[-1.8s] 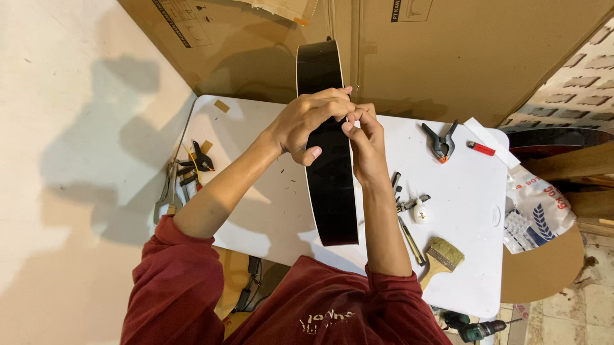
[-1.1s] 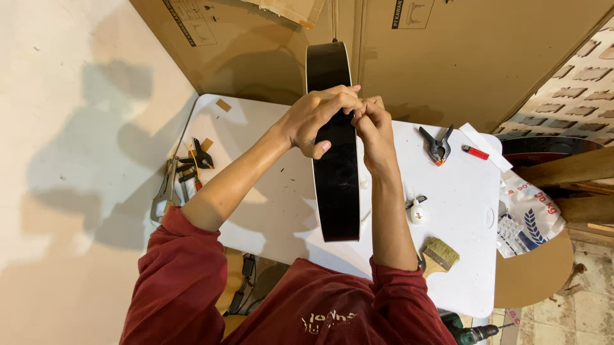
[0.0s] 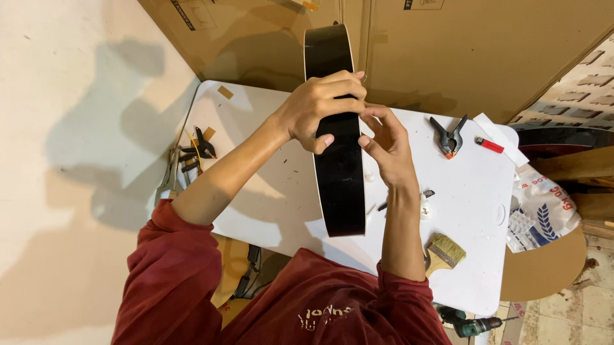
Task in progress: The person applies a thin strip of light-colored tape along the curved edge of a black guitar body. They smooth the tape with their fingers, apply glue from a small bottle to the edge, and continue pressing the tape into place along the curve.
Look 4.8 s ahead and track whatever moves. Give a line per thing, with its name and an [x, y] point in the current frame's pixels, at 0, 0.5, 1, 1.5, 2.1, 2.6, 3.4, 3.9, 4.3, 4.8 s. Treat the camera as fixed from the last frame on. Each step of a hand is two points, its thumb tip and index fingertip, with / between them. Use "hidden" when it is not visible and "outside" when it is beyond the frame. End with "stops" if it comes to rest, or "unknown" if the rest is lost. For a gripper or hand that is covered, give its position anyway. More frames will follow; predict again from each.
black guitar body: [336, 139] [336, 139] [335, 140] [339, 138] [343, 131] [342, 128] [333, 126] [329, 125] stops
left hand: [336, 141]/[367, 114] [338, 143]/[366, 117] [338, 142]/[364, 115] [341, 144]/[365, 117] [344, 143]/[368, 121] [343, 145]/[370, 117] [328, 144]/[356, 118] [330, 148]/[352, 115] [328, 154]/[350, 119] [326, 150]/[346, 123]
right hand: [361, 136]/[364, 114] [360, 134]/[364, 122] [360, 130]/[365, 122] [363, 133]/[365, 120] [371, 125]/[368, 114] [370, 125]/[368, 114] [356, 123]/[356, 117] [355, 122]/[355, 116] [355, 133]/[356, 126] [351, 134]/[351, 132]

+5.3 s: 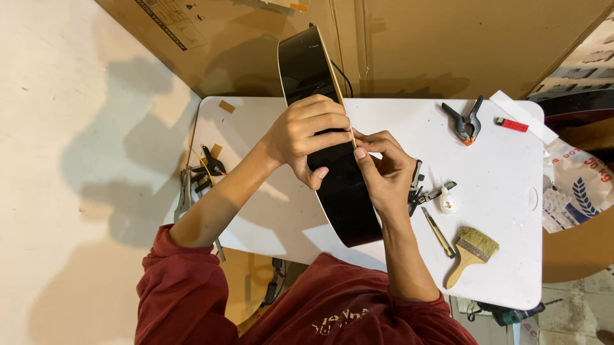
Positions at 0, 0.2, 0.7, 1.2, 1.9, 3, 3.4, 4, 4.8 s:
left hand: [330, 171]/[349, 140] [335, 175]/[353, 139] [335, 187]/[349, 139] [332, 180]/[342, 143] [336, 176]/[340, 142] [346, 171]/[356, 139] [344, 175]/[342, 145] [330, 175]/[354, 134] [339, 170]/[367, 129]
right hand: [356, 146]/[355, 144] [362, 147]/[362, 145] [356, 149]/[358, 147] [351, 146]/[352, 146] [349, 149]/[348, 151] [362, 163]/[366, 147] [360, 138]/[359, 132] [345, 132]/[346, 134] [361, 127]/[361, 126]

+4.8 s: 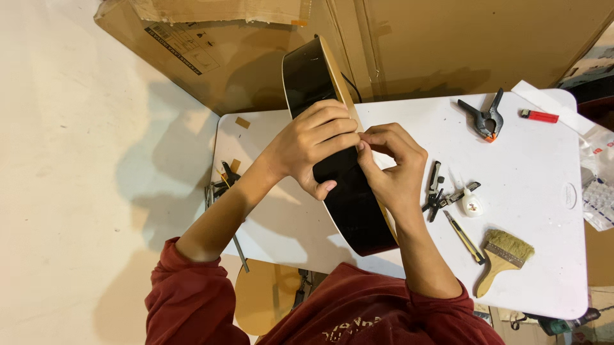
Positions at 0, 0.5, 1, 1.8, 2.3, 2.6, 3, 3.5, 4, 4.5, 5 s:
black guitar body: [339, 150] [342, 150] [341, 152] [333, 157] [336, 160] [336, 166] [337, 176] [341, 175] [344, 178] [344, 183] [339, 179]
left hand: [338, 186]/[365, 143] [341, 187]/[367, 137] [335, 188]/[359, 142] [321, 214]/[343, 167] [334, 203]/[356, 149] [335, 206]/[357, 151] [338, 218]/[361, 165] [340, 210]/[363, 159] [340, 214]/[369, 163] [343, 212]/[364, 159] [340, 212]/[359, 159]
right hand: [359, 140]/[359, 139] [365, 139]/[365, 138] [360, 144]/[361, 146] [355, 154]/[356, 153] [353, 153]/[358, 152] [356, 151]/[364, 143] [359, 173]/[363, 153] [346, 106]/[347, 101] [360, 115]/[352, 105] [522, 201]/[521, 189] [409, 192]/[414, 170]

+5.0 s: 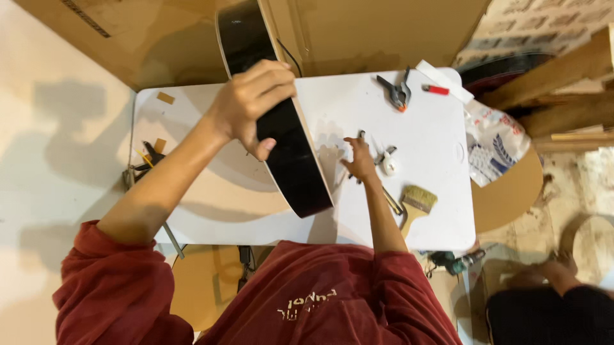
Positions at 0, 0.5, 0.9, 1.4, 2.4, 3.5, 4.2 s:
small white glue bottle with long nozzle: [340, 179] [328, 90] outside outside outside outside outside
right hand: [340, 160]/[343, 139] [345, 110]/[346, 109] [377, 58]/[367, 50] [377, 14]/[366, 13] [376, 15]/[357, 13] [367, 12]/[355, 12] [369, 14]/[353, 11]

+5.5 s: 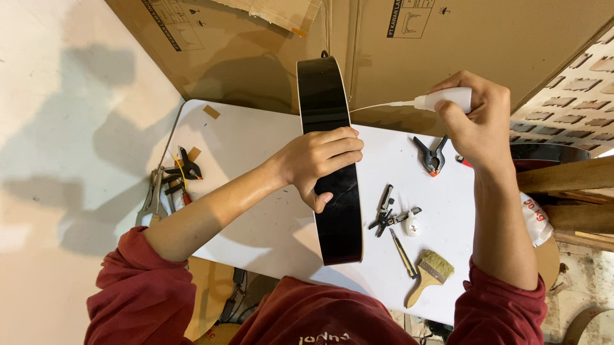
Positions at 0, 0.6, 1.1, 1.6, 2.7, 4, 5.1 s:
small white glue bottle with long nozzle: [446, 101] [510, 109] [444, 206] [423, 234] [392, 208] [375, 190] [351, 243]
left hand: [334, 195]/[358, 161] [333, 194]/[356, 160] [329, 196]/[361, 157] [328, 193]/[361, 154] [330, 191]/[361, 154] [331, 189]/[362, 150] [313, 193]/[303, 133]
right hand: [443, 106]/[432, 101] [503, 118]/[503, 99] [436, 211]/[445, 199] [418, 237]/[424, 229] [387, 210]/[389, 200] [367, 190]/[369, 184] [380, 234]/[375, 203]

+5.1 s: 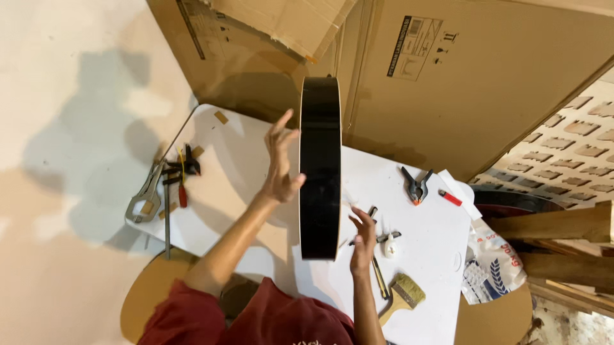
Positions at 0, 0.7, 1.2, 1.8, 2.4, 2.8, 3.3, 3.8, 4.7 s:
black guitar body: [320, 167] [313, 178] [307, 174] [310, 165] [306, 159] [304, 157] [309, 166] [295, 160] [299, 154]
left hand: [302, 179]/[302, 128] [303, 192]/[290, 155] [320, 168]/[319, 136] [320, 167]/[330, 137] [307, 172]/[326, 143] [300, 173]/[321, 145] [303, 173]/[326, 149] [294, 161]/[314, 138] [293, 163]/[318, 139]
right hand: [359, 238]/[359, 211] [321, 207]/[339, 173] [325, 158]/[326, 137] [333, 141]/[330, 130] [329, 145]/[329, 131] [332, 147]/[331, 133] [337, 150]/[336, 136] [320, 141]/[321, 128] [321, 141]/[322, 125]

